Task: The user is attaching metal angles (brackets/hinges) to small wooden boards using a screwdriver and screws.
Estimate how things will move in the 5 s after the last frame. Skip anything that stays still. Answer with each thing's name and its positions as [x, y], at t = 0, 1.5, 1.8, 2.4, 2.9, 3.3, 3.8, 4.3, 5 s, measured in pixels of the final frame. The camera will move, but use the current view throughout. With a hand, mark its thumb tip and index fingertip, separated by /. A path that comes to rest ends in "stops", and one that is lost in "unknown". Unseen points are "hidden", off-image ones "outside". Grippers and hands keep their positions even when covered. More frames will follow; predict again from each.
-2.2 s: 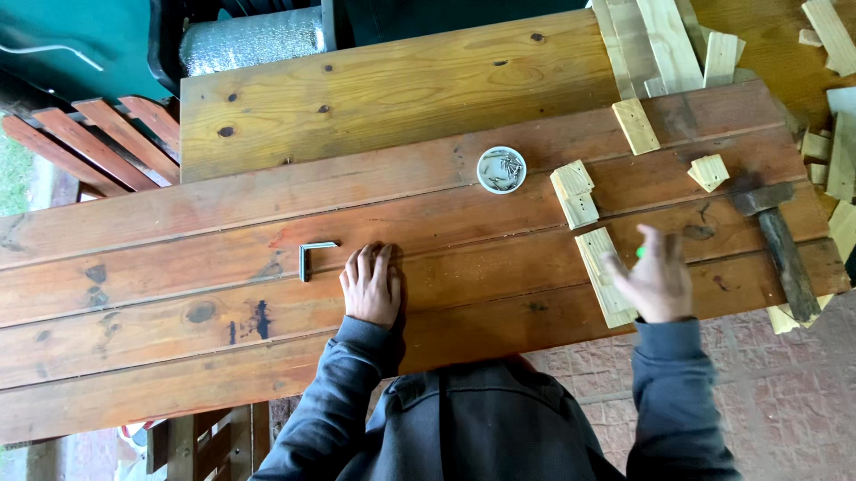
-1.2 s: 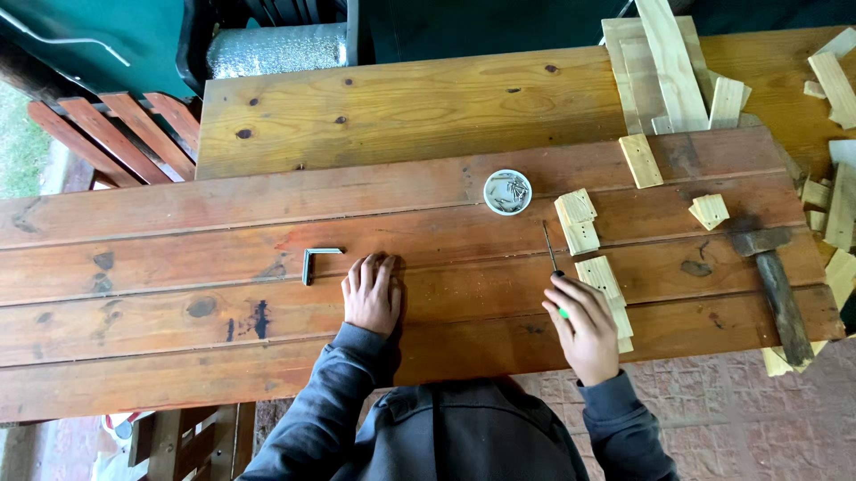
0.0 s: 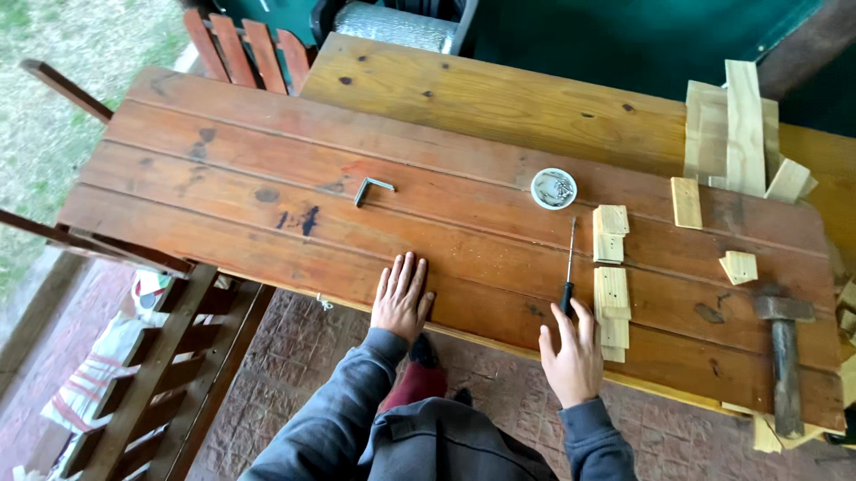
small square wooden block: [613, 220] [613, 220] [613, 220] [549, 234] [436, 291] stops
metal angle bracket: [369, 184] [369, 184] [369, 184] [369, 184] [338, 246] [334, 244] [427, 278] [431, 277] [420, 269]
left hand: [432, 295]/[424, 261] [438, 313]/[422, 271] [426, 305]/[411, 264] [429, 308]/[416, 267] [335, 253]/[342, 235] [331, 242]/[327, 243] [441, 271]/[438, 262] [448, 277]/[444, 271] [442, 281]/[438, 272]
right hand: [546, 327]/[553, 305] [464, 307]/[471, 272] [557, 248]/[564, 238] [544, 250]/[560, 242] [443, 305]/[443, 278] [445, 310]/[445, 290] [454, 304]/[452, 289] [449, 306]/[449, 299] [449, 302]/[448, 301]

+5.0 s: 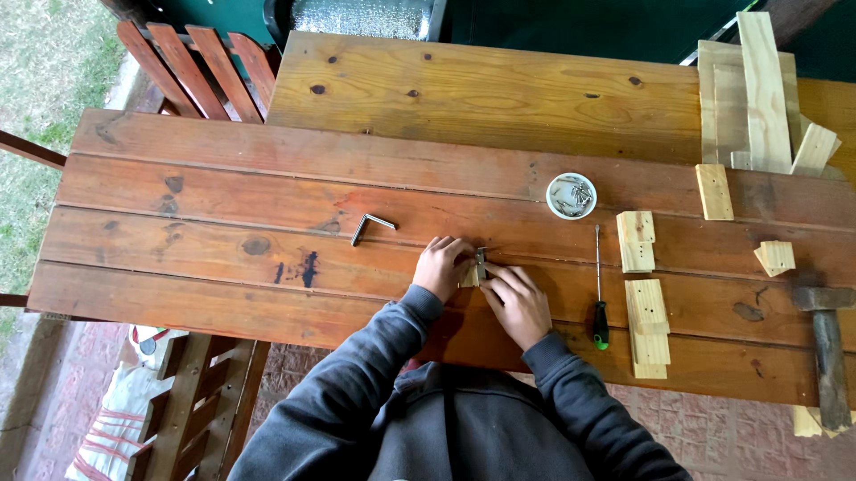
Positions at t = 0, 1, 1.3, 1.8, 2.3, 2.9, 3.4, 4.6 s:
green and black screwdriver: [599, 294] [599, 294] [599, 294] [599, 294] [599, 294] [599, 294] [599, 294] [515, 255]
small metal screw: hidden hidden hidden [500, 251] [478, 266] stops
left hand: [474, 261]/[471, 251] [475, 275]/[477, 266] [474, 275]/[477, 266] [476, 281]/[478, 259] [478, 283]/[476, 259] [476, 268]/[472, 261] stops
right hand: [482, 284]/[481, 283] [592, 199]/[590, 195] [572, 190]/[574, 184] [502, 246]/[502, 243] [482, 265]/[481, 269] [481, 286]/[481, 270] [511, 280]/[508, 261] [532, 256]/[541, 222]

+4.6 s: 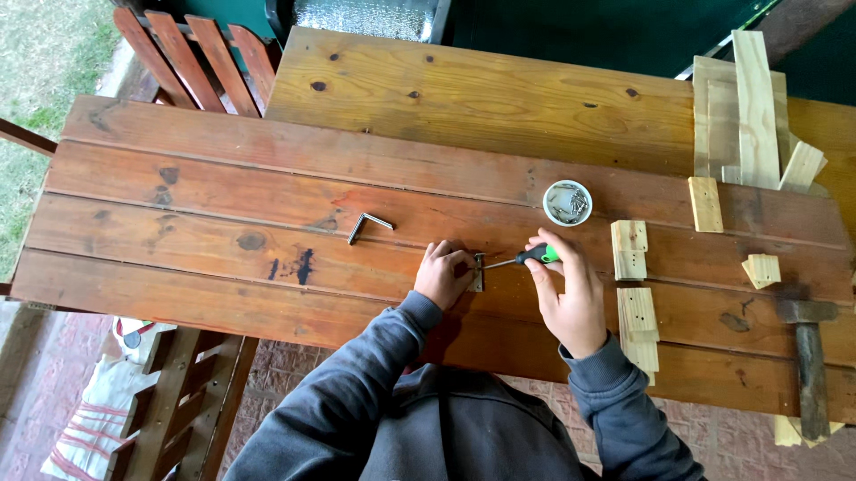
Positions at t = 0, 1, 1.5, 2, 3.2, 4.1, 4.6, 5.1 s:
green and black screwdriver: [518, 259] [510, 254] [489, 254] [478, 262] [501, 251] [488, 253] [497, 243] [497, 246]
right hand: [533, 260]/[544, 227] [523, 252]/[540, 220] [509, 253]/[501, 225] [487, 268]/[472, 251] [513, 254]/[509, 228] [486, 262]/[490, 249] [500, 246]/[495, 221] [489, 244]/[492, 231]

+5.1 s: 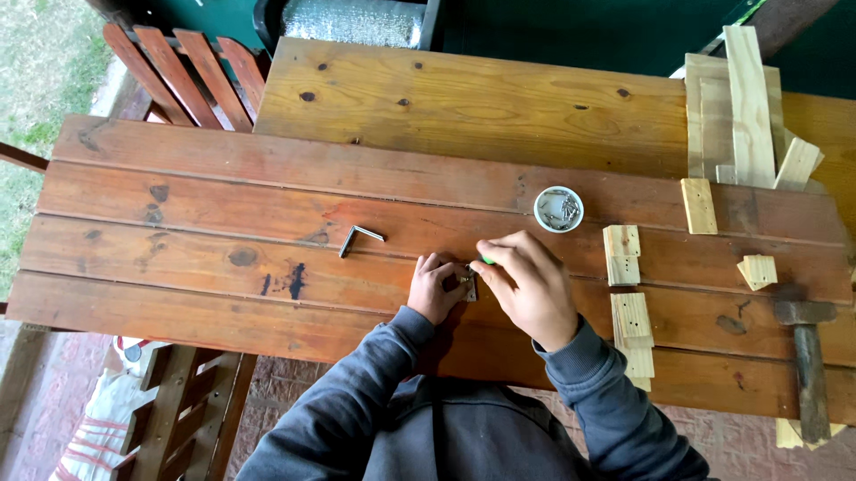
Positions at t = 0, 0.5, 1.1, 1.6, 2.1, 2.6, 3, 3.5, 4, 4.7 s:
green and black screwdriver: [483, 263] [484, 262] [481, 253] [495, 265] [586, 280] [558, 295] stops
small metal screw: hidden hidden hidden hidden hidden hidden hidden [505, 255] [471, 297] [471, 295]
left hand: [471, 285]/[466, 274] [468, 285]/[466, 274] [470, 287]/[469, 273] [471, 285]/[472, 271] [469, 286]/[474, 271] [469, 286]/[472, 272] [469, 287]/[468, 275] [468, 285]/[463, 278] [469, 284]/[464, 277] [469, 298]/[466, 295]
right hand: [476, 261]/[477, 247] [499, 260]/[482, 237] [480, 256]/[476, 237] [494, 258]/[506, 245] [599, 309]/[617, 304] [565, 306]/[569, 298] [560, 221]/[556, 216] [509, 251]/[509, 253] [475, 298]/[476, 304] [481, 300]/[477, 306]

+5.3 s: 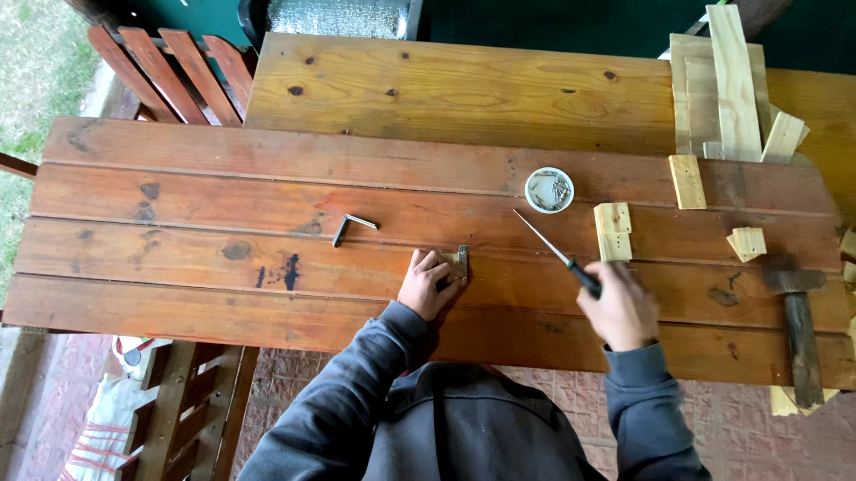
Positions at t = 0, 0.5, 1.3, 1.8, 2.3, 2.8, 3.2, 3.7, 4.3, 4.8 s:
green and black screwdriver: [564, 259] [509, 266] [494, 267] [471, 276] [468, 277] [469, 273] [459, 270] [457, 269] [465, 281] [453, 286]
right hand: [582, 289]/[586, 271] [534, 266]/[541, 228] [512, 269]/[519, 234] [476, 289]/[463, 269] [475, 287]/[462, 264] [474, 282]/[478, 258] [467, 282]/[458, 258] [468, 275]/[459, 270] [460, 295]/[470, 283] [457, 290]/[440, 275]

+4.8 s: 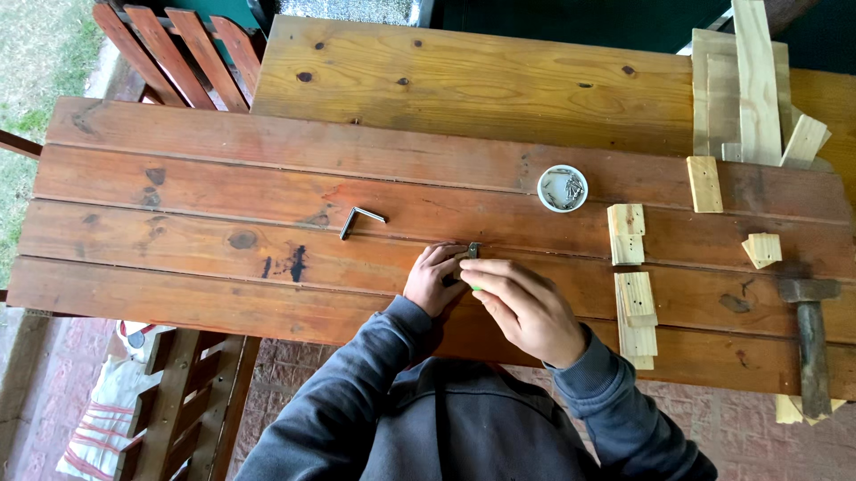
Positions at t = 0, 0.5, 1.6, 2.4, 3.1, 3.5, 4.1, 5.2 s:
green and black screwdriver: [473, 287] [466, 278] [473, 273] [466, 272] [489, 260] [483, 267] [484, 276] [560, 277]
left hand: [474, 279]/[464, 268] [470, 280]/[468, 270] [475, 280]/[468, 271] [474, 278]/[467, 267] [476, 277]/[466, 270] [477, 277]/[467, 264] [473, 284]/[465, 273] [466, 269]/[449, 241]
right hand: [476, 290]/[459, 275] [465, 279]/[467, 261] [472, 277]/[459, 257] [462, 282]/[448, 264] [485, 267]/[480, 241] [479, 278]/[468, 250] [477, 287]/[480, 264] [564, 313]/[572, 296]

